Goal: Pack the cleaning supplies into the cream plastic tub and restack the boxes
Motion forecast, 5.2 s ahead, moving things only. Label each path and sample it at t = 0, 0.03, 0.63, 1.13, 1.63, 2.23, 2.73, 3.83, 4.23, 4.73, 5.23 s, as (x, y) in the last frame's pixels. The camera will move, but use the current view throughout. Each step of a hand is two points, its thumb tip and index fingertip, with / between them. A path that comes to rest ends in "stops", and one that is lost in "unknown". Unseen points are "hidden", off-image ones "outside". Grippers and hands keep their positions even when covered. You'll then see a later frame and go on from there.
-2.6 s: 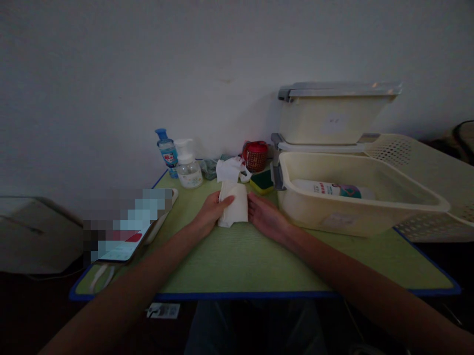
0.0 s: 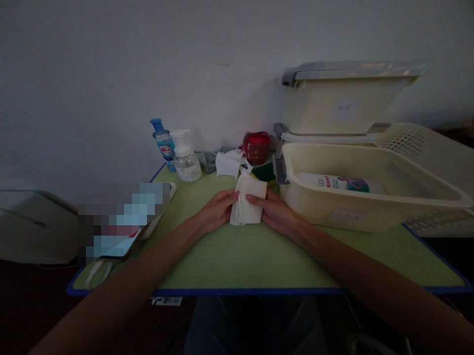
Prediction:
folded off-white cleaning cloth: (249, 198) (249, 198) (249, 198) (249, 200) (248, 201) (242, 198) (237, 197) (235, 202) (234, 203) (240, 203) (244, 196)
left hand: (241, 194)/(249, 191) (241, 194)/(249, 191) (243, 194)/(248, 194) (242, 194)/(247, 195) (251, 200)/(251, 198) (242, 196)/(243, 195) (235, 197)/(237, 196) (227, 201)/(231, 191) (227, 201)/(226, 197) (238, 196)/(234, 205) (244, 200)/(242, 193)
right hand: (245, 196)/(244, 186) (245, 196)/(244, 186) (244, 197)/(244, 186) (244, 196)/(244, 188) (243, 196)/(245, 189) (243, 194)/(243, 187) (242, 198)/(242, 196) (246, 202)/(244, 192) (246, 205)/(248, 202) (252, 198)/(251, 209) (250, 195)/(261, 202)

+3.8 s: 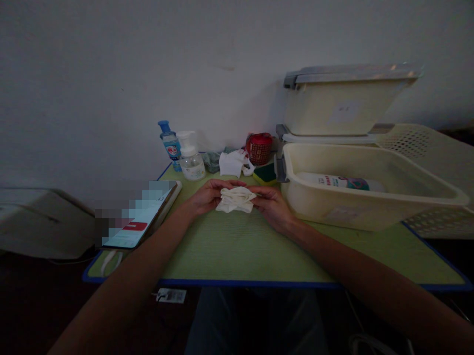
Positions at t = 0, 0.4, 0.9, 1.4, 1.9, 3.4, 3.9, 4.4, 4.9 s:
folded off-white cleaning cloth: (237, 199) (236, 200) (243, 201) (246, 194) (247, 194) (244, 197) (242, 199) (240, 199) (238, 204)
left hand: (229, 199)/(234, 189) (230, 199)/(229, 195) (240, 194)/(237, 202) (246, 198)/(244, 191) (244, 196)/(246, 189) (238, 186)/(234, 187) (237, 186)/(233, 187) (236, 183)/(237, 186) (232, 184)/(235, 179)
right hand: (248, 199)/(246, 190) (248, 202)/(249, 199) (254, 196)/(253, 206) (252, 193)/(262, 199) (244, 200)/(248, 194) (239, 210)/(240, 191) (240, 197)/(238, 194) (236, 207)/(236, 197) (238, 195)/(238, 203)

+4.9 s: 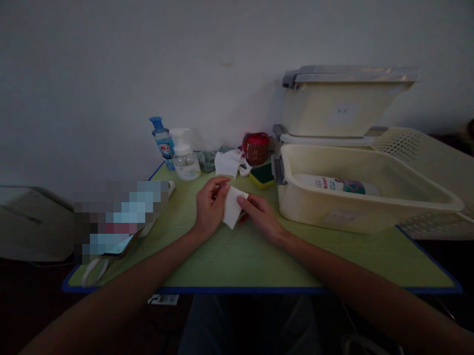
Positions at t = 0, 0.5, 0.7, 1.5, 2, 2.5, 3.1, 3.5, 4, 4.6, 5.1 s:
folded off-white cleaning cloth: (234, 206) (236, 207) (232, 202) (236, 205) (240, 198) (242, 192) (238, 192) (239, 193) (238, 199) (240, 217) (242, 217)
left hand: (228, 185)/(231, 181) (230, 186)/(231, 179) (225, 183)/(225, 179) (228, 184)/(224, 180) (235, 188)/(223, 170) unknown
right hand: (234, 198)/(233, 206) (242, 191)/(247, 210) (223, 215)/(232, 225) (227, 210)/(228, 207) (236, 202)/(237, 203) (242, 201)/(240, 197) (243, 197)/(246, 185) (245, 195)/(248, 192) (250, 191)/(248, 196) (245, 203)/(245, 209) (246, 209)/(246, 209)

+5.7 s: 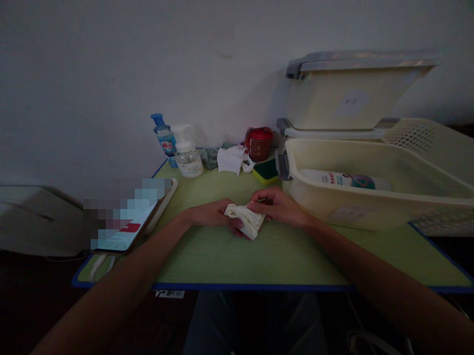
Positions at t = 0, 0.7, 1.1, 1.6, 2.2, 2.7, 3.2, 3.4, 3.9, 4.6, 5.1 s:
folded off-white cleaning cloth: (246, 219) (245, 223) (243, 221) (244, 218) (244, 218) (244, 219) (244, 222) (244, 214) (241, 203) stops
left hand: (243, 231)/(245, 231) (238, 232)/(243, 233) (244, 231)/(247, 230) (246, 228)/(248, 226) (247, 229)/(246, 227) (245, 229)/(246, 228) (245, 225)/(242, 226) (246, 221)/(249, 221) (246, 207)/(254, 193) (246, 208)/(255, 195) (247, 205)/(252, 197)
right hand: (246, 207)/(251, 212) (247, 212)/(251, 213) (252, 213)/(251, 218) (252, 208)/(253, 216) (250, 216)/(252, 222) (254, 211)/(248, 214) (254, 212)/(250, 218) (254, 207)/(247, 211) (255, 203)/(247, 203) (250, 213)/(258, 210) (249, 213)/(245, 199)

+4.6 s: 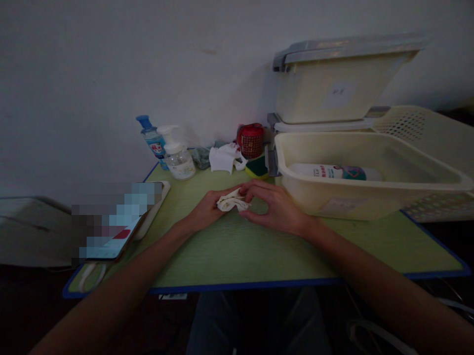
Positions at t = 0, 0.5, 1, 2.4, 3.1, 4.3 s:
left hand: (238, 206)/(247, 193) (239, 203)/(245, 195) (241, 203)/(246, 192) (235, 191)/(241, 192) (227, 177)/(234, 189) (242, 205)/(233, 201)
right hand: (241, 211)/(248, 207) (241, 211)/(235, 197) (239, 202)/(242, 201) (238, 190)/(249, 188) (238, 188)/(248, 193) (242, 184)/(252, 195)

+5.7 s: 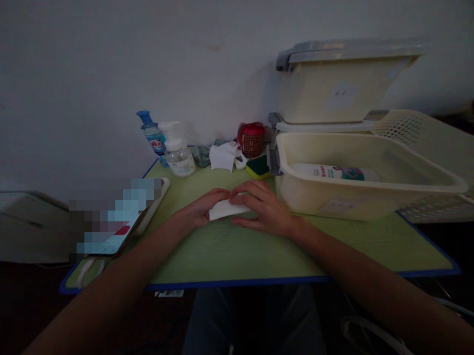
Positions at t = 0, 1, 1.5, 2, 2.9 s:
folded off-white cleaning cloth: (227, 208) (238, 191) (237, 190) (239, 192) (303, 144)
left hand: (237, 196)/(233, 202) (233, 180)/(229, 191) (231, 176)/(228, 190) (240, 187)/(233, 193) (239, 187)/(241, 185)
right hand: (232, 217)/(229, 204) (236, 199)/(240, 191) (235, 198)/(238, 193) (236, 206)/(242, 192) (309, 158)/(294, 141)

